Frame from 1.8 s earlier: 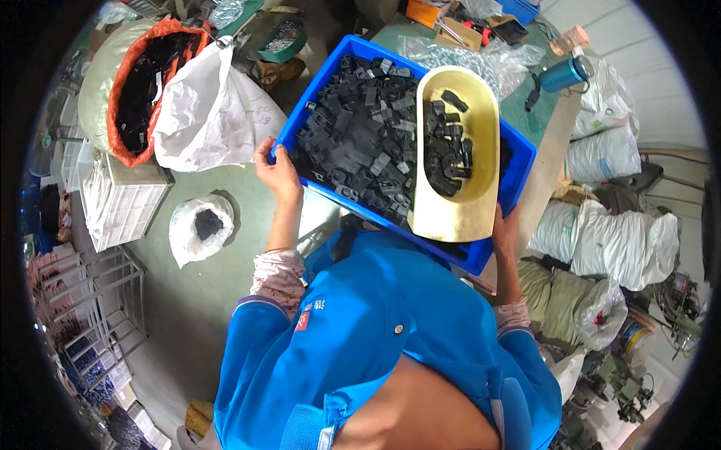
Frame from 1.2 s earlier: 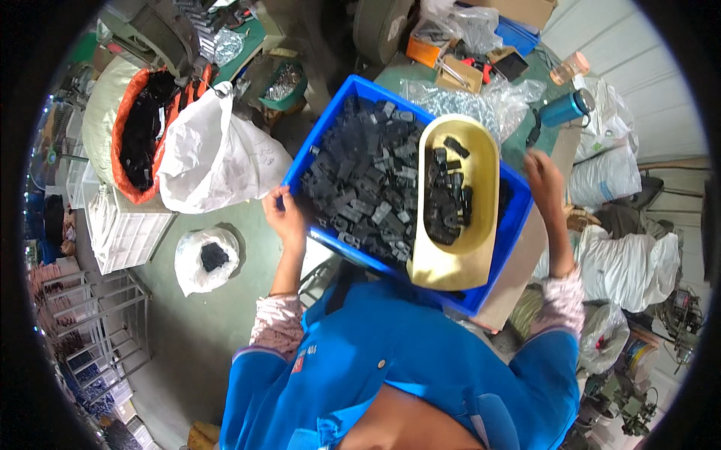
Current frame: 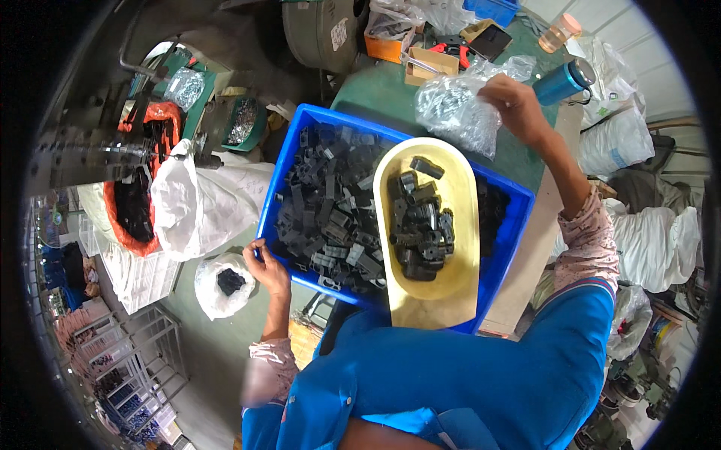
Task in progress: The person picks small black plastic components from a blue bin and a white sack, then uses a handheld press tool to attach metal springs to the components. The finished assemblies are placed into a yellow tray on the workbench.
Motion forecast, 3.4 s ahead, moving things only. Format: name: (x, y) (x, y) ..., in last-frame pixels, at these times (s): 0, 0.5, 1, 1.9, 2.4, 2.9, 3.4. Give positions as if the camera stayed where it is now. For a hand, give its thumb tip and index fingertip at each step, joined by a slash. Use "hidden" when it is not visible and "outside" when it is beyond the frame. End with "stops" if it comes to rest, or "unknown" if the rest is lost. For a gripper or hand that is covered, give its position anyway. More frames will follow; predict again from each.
blue plastic bin of black parts: (392, 219) (391, 216) (336, 227) stops
yellow scoop-shaped tray: (428, 231) (441, 208) (433, 217) (401, 249) stops
clear plastic bag of springs: (460, 110) (583, 128) (339, 427) (335, 290) (353, 274) (350, 283) (349, 280)
left hand: (262, 246)/(262, 244) (265, 230)/(257, 225) (335, 397)/(386, 270) (302, 303)/(354, 263) (335, 230)/(350, 214) (307, 252)/(321, 241) (354, 232)/(376, 216)
right hand: (487, 101)/(484, 93) (669, 104)/(663, 76) unknown

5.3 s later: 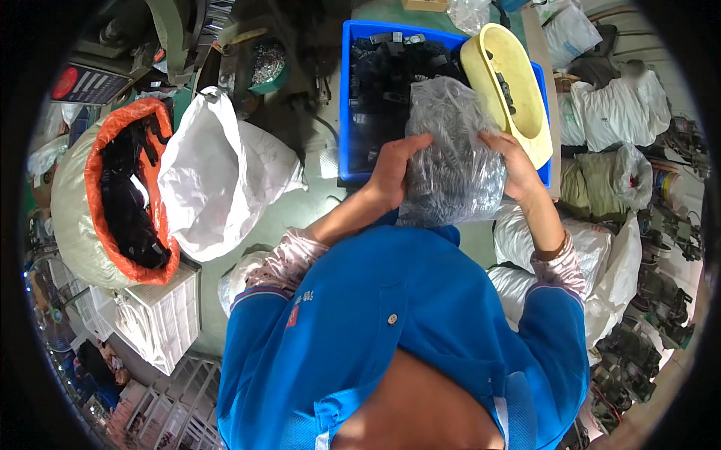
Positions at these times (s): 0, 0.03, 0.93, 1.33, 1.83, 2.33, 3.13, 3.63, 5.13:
clear plastic bag of springs: (453, 155) (453, 157) (467, 163) (471, 167) (466, 179) (466, 189) (592, 16) outside (423, 9)
white woven sack: (225, 178) (225, 178) (225, 178) (225, 178) (225, 178) (225, 178) (225, 178) (225, 178) (220, 164)
pile of metal springs: hidden hidden (437, 86) (436, 95) (433, 107) stops
left hand: (424, 140)/(441, 140) (425, 142)/(441, 143) (423, 140)/(437, 143) (426, 128)/(447, 134) (425, 145)/(443, 143) (428, 159)/(450, 154) (351, 126)/(361, 104) (299, 182)/(299, 168) (197, 212)/(181, 219)
right hand: (487, 133)/(475, 132) (486, 135)/(475, 134) (500, 134)/(488, 137) (493, 140)/(484, 142) (488, 158)/(479, 162) (494, 183)/(486, 188) unknown

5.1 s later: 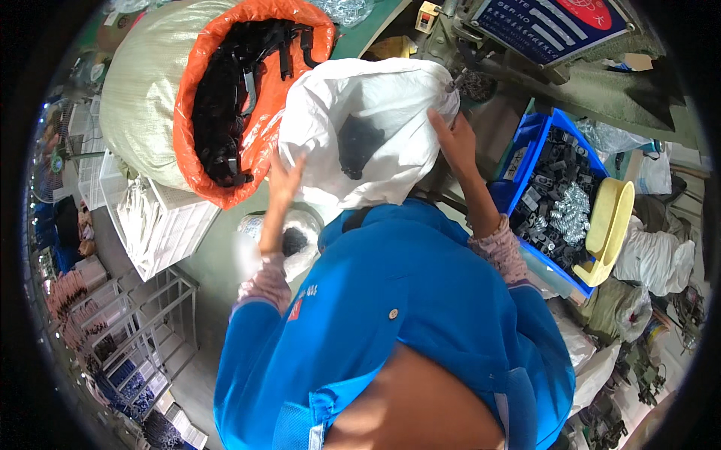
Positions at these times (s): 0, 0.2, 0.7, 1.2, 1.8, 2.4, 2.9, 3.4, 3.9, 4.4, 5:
white woven sack: (367, 130) (366, 134) (363, 114) (341, 122) (388, 135) (387, 117) (391, 117) (393, 121) (398, 122) (396, 107) (396, 112)
left hand: (303, 157)/(273, 152) (299, 182)/(294, 183) (269, 149)/(270, 139) (264, 156)/(267, 147) (335, 152)/(302, 120) (318, 94)/(315, 94) (315, 112)/(290, 87) (370, 37)/(367, 36) (413, 49)/(418, 47) (393, 183)/(380, 168) (355, 151)/(357, 146)
right hand: (434, 111)/(441, 112) (425, 107)/(430, 117) (446, 98)/(447, 113) (388, 96)/(408, 114) (450, 111)/(449, 110) (450, 139)/(449, 137) (459, 127)/(458, 130) (449, 155)/(454, 149) (465, 126)/(476, 126) (479, 96)/(485, 80) (478, 89)/(478, 82)

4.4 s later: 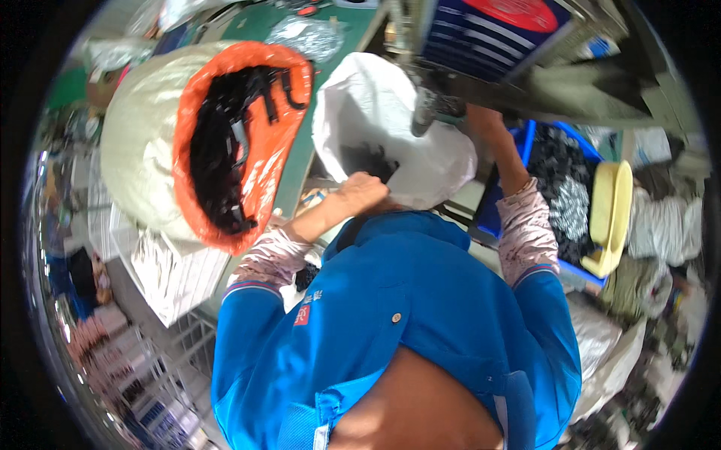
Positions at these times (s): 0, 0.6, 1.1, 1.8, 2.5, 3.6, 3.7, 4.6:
black plastic hook piece: hidden hidden hidden (244, 215) (360, 153) (485, 194) (488, 199) (503, 191)
small black plastic clip: hidden hidden hidden hidden hidden hidden (554, 229) (526, 214)
left hand: (392, 210)/(377, 197) (351, 185)/(351, 180) (353, 183)/(354, 175) (247, 218)/(244, 203) (349, 142)/(369, 134) (500, 197)/(498, 187) (502, 203)/(502, 194) (511, 217)/(516, 201)
right hand: (465, 109)/(468, 92) (463, 103)/(462, 95) (452, 100)/(449, 94) (454, 101)/(448, 103) (373, 195)/(374, 175) (518, 221)/(527, 212) (548, 225)/(558, 220) (529, 214)/(530, 207)

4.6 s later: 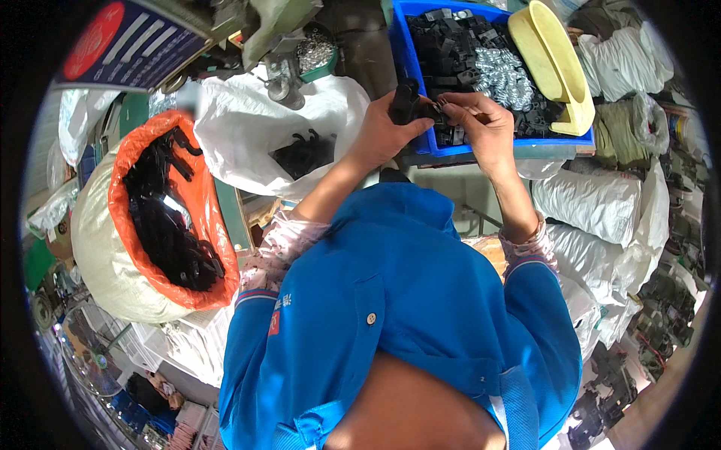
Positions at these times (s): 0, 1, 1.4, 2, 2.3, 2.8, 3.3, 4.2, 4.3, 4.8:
black plastic hook piece: (406, 103) (346, 115) (296, 131) (275, 152) (314, 164) (334, 162) (351, 153) (368, 113) (364, 89) (410, 38)
small black plastic clip: (444, 111) (366, 113) (335, 119) (313, 118) (318, 102) (339, 102) (353, 113) (366, 93) (361, 66) (411, 19)
left hand: (430, 124)/(427, 105) (371, 121)/(361, 101) (321, 126)/(318, 119) (291, 143)/(283, 136) (293, 147)/(309, 138) (340, 152)/(346, 132) (354, 143)/(357, 124) (368, 91)/(362, 106) (358, 74)/(354, 91) (411, 14)/(402, 26)
right hand: (447, 110)/(444, 102) (382, 114)/(371, 100) (346, 121)/(339, 111) (325, 114)/(312, 104) (332, 84)/(320, 79) (349, 87)/(336, 84) (358, 102)/(352, 97) (428, 5)/(439, 6) (418, 10)/(431, 8) (417, 42)/(413, 23)

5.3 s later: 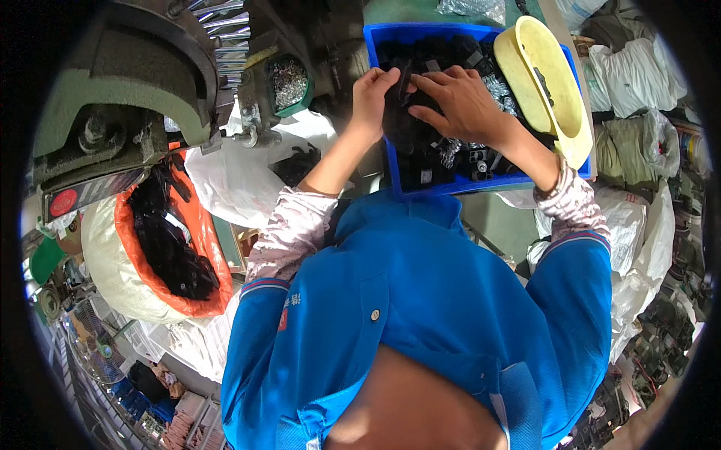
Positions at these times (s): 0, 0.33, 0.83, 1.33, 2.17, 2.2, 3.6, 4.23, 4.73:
yellow scoop-shaped tray: (544, 88) (544, 88) (544, 88) (546, 71) (414, 29) (413, 29) (351, 67) stops
black plastic hook piece: (398, 96) (411, 68) (426, 83) (415, 90) (406, 105) (407, 105) (291, 150) (259, 145) (248, 124)
small black plastic clip: (403, 74) (416, 51) (432, 65) (419, 72) (403, 88) (403, 88) (274, 182) (241, 165) (231, 140)
left hand: (395, 67)/(396, 79) (411, 51)/(409, 62) (426, 66)/(421, 77) (421, 77)/(407, 89) (409, 105)/(401, 116) (408, 104)/(400, 117) (285, 198)/(267, 209) (249, 176)/(239, 175) (236, 154)/(225, 145)
right hand: (417, 109)/(413, 83) (435, 45)/(441, 33) (447, 78)/(446, 60) (545, 93)/(546, 81) (446, 38)/(447, 34) (447, 32)/(450, 29) (307, 153)/(288, 140) (271, 153)/(252, 141) (261, 135)/(251, 119)

